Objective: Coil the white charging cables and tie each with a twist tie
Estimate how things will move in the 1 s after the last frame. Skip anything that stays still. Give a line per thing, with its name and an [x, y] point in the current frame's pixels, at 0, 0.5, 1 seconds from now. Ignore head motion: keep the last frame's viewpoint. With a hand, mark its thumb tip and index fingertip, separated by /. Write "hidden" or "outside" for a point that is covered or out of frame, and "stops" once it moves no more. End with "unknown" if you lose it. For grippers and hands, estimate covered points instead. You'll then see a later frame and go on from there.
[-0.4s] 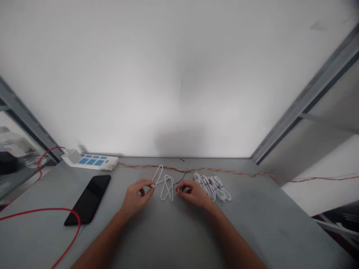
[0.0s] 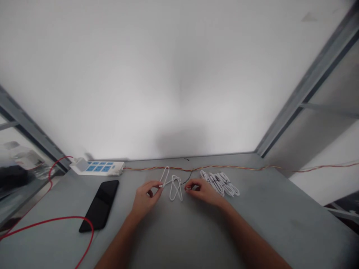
left hand: [162, 188]/[163, 186] [156, 182]/[158, 185] [162, 194]/[158, 191]
right hand: [189, 191]/[186, 190] [187, 181]/[186, 186] [182, 197]/[186, 190]

